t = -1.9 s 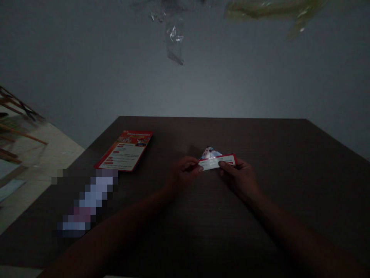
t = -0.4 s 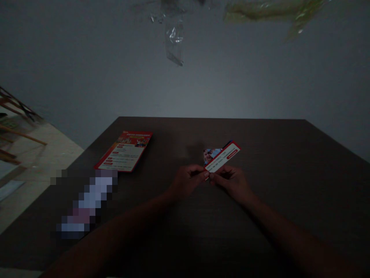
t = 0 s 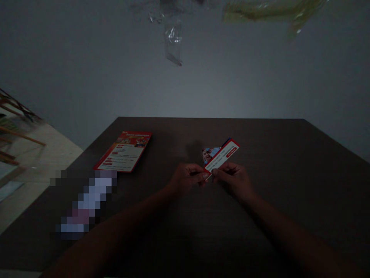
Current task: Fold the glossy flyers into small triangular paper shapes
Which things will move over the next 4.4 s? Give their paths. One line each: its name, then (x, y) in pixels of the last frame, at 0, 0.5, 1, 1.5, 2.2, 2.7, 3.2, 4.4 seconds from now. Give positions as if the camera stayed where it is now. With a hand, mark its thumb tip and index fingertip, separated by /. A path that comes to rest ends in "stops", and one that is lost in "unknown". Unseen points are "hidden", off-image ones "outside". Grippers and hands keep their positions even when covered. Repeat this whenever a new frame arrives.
folded glossy flyer: (217, 158) (215, 161) (214, 163) (212, 166) stops
left hand: (210, 176)/(207, 178) (206, 177)/(203, 178) (202, 174)/(202, 177) (196, 169)/(200, 166) (191, 165)/(196, 161) (193, 166)/(198, 163) (191, 163)/(196, 159) (193, 166)/(199, 164)
right hand: (215, 172)/(216, 173) (231, 159)/(232, 159) (231, 163)/(232, 160) (229, 166)/(227, 164) (226, 169)/(218, 163) (224, 174)/(215, 163) (222, 174)/(211, 168) (222, 170)/(218, 167)

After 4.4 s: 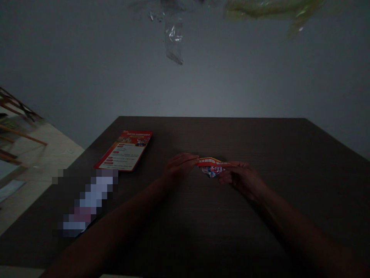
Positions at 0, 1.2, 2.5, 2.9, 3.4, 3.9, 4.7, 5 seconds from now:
left hand: (194, 165)/(200, 162) (200, 170)/(200, 169) (199, 169)/(199, 165) (198, 170)/(199, 166) (199, 172)/(200, 169) (201, 169)/(200, 173) (198, 162)/(200, 169) (198, 162)/(201, 169)

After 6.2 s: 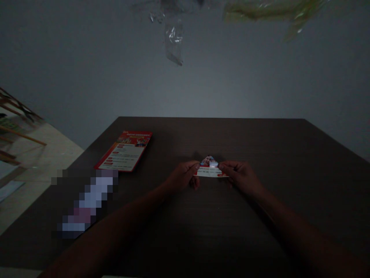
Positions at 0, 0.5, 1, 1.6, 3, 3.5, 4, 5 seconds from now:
folded glossy flyer: (209, 168) (212, 172) (213, 177) (210, 176) (209, 182) (209, 187) (208, 188) (211, 182)
left hand: (201, 166)/(204, 170) (207, 182)/(205, 168) (213, 192)/(210, 166) (212, 186)/(211, 169) (204, 185)/(209, 168) (199, 186)/(209, 173) (200, 188)/(212, 179) (209, 202)/(208, 179)
right hand: (219, 166)/(216, 170) (221, 165)/(218, 165) (222, 162)/(222, 170) (214, 181)/(210, 168) (214, 183)/(205, 166) (217, 182)/(206, 169) (216, 184)/(215, 185) (216, 181)/(214, 175)

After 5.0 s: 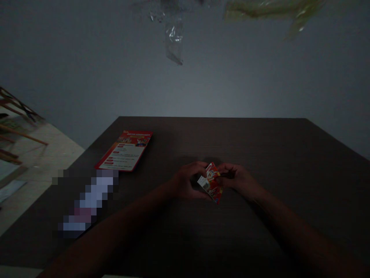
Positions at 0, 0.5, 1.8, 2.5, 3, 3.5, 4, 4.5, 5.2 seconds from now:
folded glossy flyer: (211, 182) (207, 176) (205, 183) (206, 189) (209, 182) (210, 183) (211, 183) (209, 186) (210, 183)
left hand: (209, 202)/(208, 179) (207, 181)/(198, 175) (209, 174)/(206, 176) (208, 174)/(204, 179) (204, 172)/(202, 177) (205, 172)/(200, 177) (205, 175)/(201, 180) (205, 175)/(197, 186) (203, 170)/(197, 182)
right hand: (216, 181)/(214, 175) (217, 174)/(213, 172) (213, 179)/(209, 176) (212, 180)/(211, 172) (210, 182)/(210, 174) (212, 182)/(212, 173) (213, 178)/(212, 178) (215, 175)/(208, 178) (215, 174)/(213, 176)

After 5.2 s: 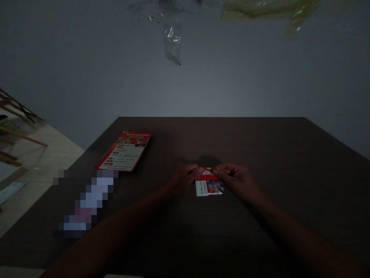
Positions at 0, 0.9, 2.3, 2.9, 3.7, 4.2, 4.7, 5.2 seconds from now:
folded glossy flyer: (209, 182) (205, 175) (209, 168) (215, 162) (214, 184) (215, 189) (214, 185) (214, 182)
left hand: (203, 170)/(196, 181) (199, 163)/(196, 174) (201, 164)/(199, 171) (197, 161)/(197, 177) (209, 180)/(202, 193) (211, 182)/(201, 195) (209, 180)/(201, 193) (208, 177)/(201, 190)
right hand: (214, 173)/(213, 175) (215, 174)/(215, 165) (220, 172)/(215, 162) (216, 172)/(217, 175) (213, 177)/(211, 178) (214, 176)/(211, 180) (215, 173)/(212, 177) (215, 171)/(212, 174)

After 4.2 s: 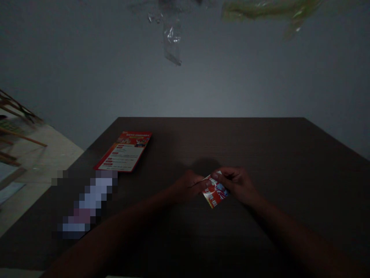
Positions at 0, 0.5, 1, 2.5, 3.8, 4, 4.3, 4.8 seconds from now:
folded glossy flyer: (214, 189) (213, 186) (214, 183) (211, 174) (212, 176) (213, 178) (214, 182) (214, 182)
left hand: (211, 183)/(201, 196) (209, 180)/(201, 193) (208, 177)/(201, 190) (203, 169)/(202, 182) (206, 193)/(211, 182) (206, 192)/(210, 185) (206, 196)/(210, 188) (204, 197)/(209, 194)
right hand: (214, 177)/(210, 180) (214, 174)/(212, 178) (214, 172)/(211, 174) (222, 167)/(228, 185) (217, 171)/(220, 181) (216, 173)/(220, 182) (215, 176)/(220, 185) (217, 177)/(220, 185)

